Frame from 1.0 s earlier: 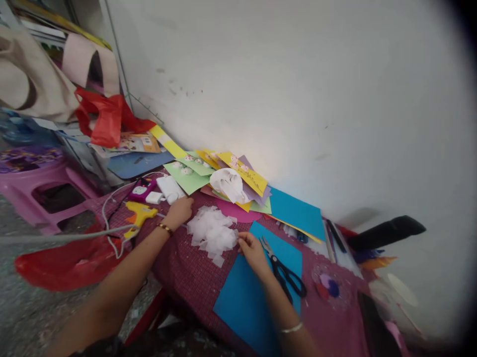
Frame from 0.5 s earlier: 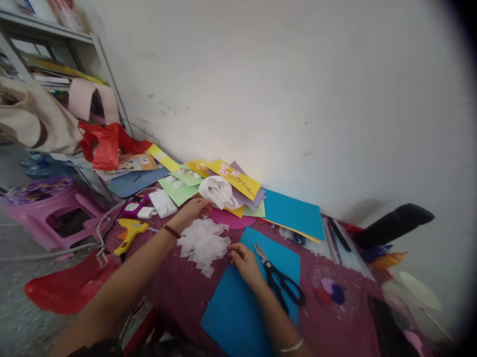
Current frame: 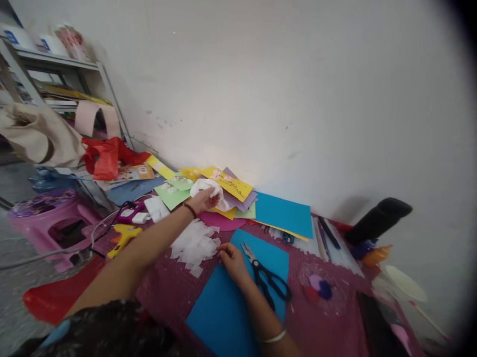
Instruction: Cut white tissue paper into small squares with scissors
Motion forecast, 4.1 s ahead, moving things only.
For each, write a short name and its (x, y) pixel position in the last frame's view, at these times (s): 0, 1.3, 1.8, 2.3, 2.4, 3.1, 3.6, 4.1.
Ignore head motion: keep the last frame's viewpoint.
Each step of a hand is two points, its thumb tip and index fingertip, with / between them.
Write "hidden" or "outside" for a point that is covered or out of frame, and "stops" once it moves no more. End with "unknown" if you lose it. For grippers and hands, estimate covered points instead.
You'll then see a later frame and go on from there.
crumpled bundle of white tissues: hidden (202, 197) (202, 197) (201, 196) (202, 196) (215, 196) (228, 210) (226, 202)
white tissue sheet: hidden hidden hidden hidden hidden hidden (233, 227) (253, 247)
right hand: (222, 252)/(217, 251) (245, 215)/(238, 213) unknown

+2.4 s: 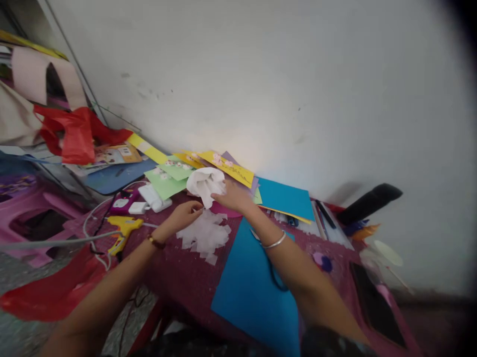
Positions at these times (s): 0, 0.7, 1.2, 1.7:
crumpled bundle of white tissues: (206, 183) (218, 182) (231, 196) (228, 188)
white tissue sheet: hidden hidden (243, 214) (272, 234)
left hand: (203, 211)/(204, 210) (212, 189)/(212, 175) (221, 194)/(221, 189) (219, 191)/(217, 186)
right hand: (211, 195)/(222, 183) (222, 191)/(223, 188) (236, 212)/(234, 210) (271, 242)/(270, 239)

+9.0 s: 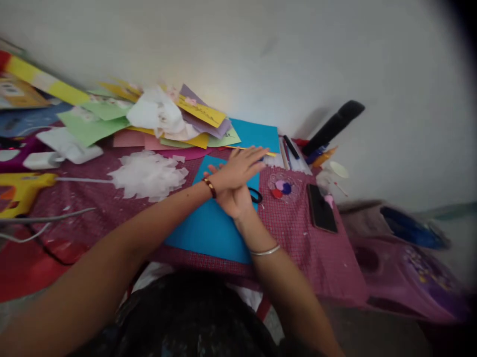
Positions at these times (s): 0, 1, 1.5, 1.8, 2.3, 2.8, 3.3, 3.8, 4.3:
white tissue sheet: hidden (218, 181) (218, 171) (212, 168) (210, 183) (215, 176) (207, 170) (220, 162) (215, 167)
right hand: (237, 166)/(222, 163) (215, 186)/(214, 169) (218, 177)/(216, 171) (219, 182)/(220, 181) (220, 173)/(223, 179) (231, 164)/(233, 175) (217, 173)/(223, 180) (234, 168)/(235, 171) (234, 173)/(238, 175)

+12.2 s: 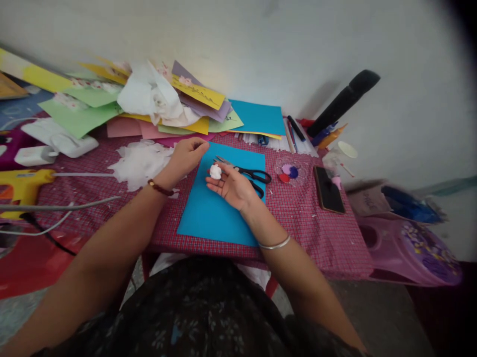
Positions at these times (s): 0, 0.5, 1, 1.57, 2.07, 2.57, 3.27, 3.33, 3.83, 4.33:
white tissue sheet: (215, 172) (225, 165) (224, 166) (217, 155) (217, 169) (215, 175) (215, 163) (217, 168) (223, 167) (218, 168)
left hand: (210, 143)/(212, 147) (222, 170)/(223, 165) (210, 142)/(210, 148) (211, 138)/(203, 145) (220, 151)/(211, 157) (213, 137)/(218, 153) (207, 137)/(207, 147) (213, 142)/(211, 154) (214, 141)/(210, 156) (213, 142)/(207, 155)
right hand: (223, 163)/(216, 163) (223, 168)/(225, 158) (226, 169)/(223, 161) (226, 171)/(225, 166) (220, 169)/(220, 154) (218, 169)/(224, 171) (223, 166)/(228, 151) (220, 169)/(227, 154) (246, 152)/(243, 160) (250, 149)/(249, 145)

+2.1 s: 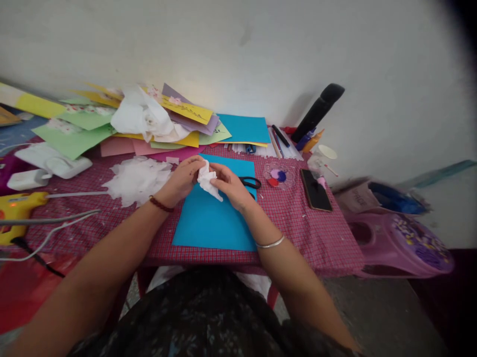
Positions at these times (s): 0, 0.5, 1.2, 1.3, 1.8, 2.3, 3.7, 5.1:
white tissue sheet: (208, 179) (206, 186) (205, 175) (208, 179) (214, 177) (209, 178) (201, 169) (224, 182)
left hand: (209, 164)/(201, 169) (202, 151)/(208, 165) (197, 151)/(197, 161) (203, 155)/(201, 166) (204, 155)/(201, 168) (202, 155)/(198, 168) (183, 142)/(176, 158) (220, 172)/(216, 168)
right hand: (210, 180)/(210, 166) (209, 180)/(214, 181) (212, 177)/(217, 163) (211, 179)/(216, 166) (234, 163)/(232, 170) (236, 159)/(236, 156) (235, 160)/(233, 168) (247, 156)/(244, 167)

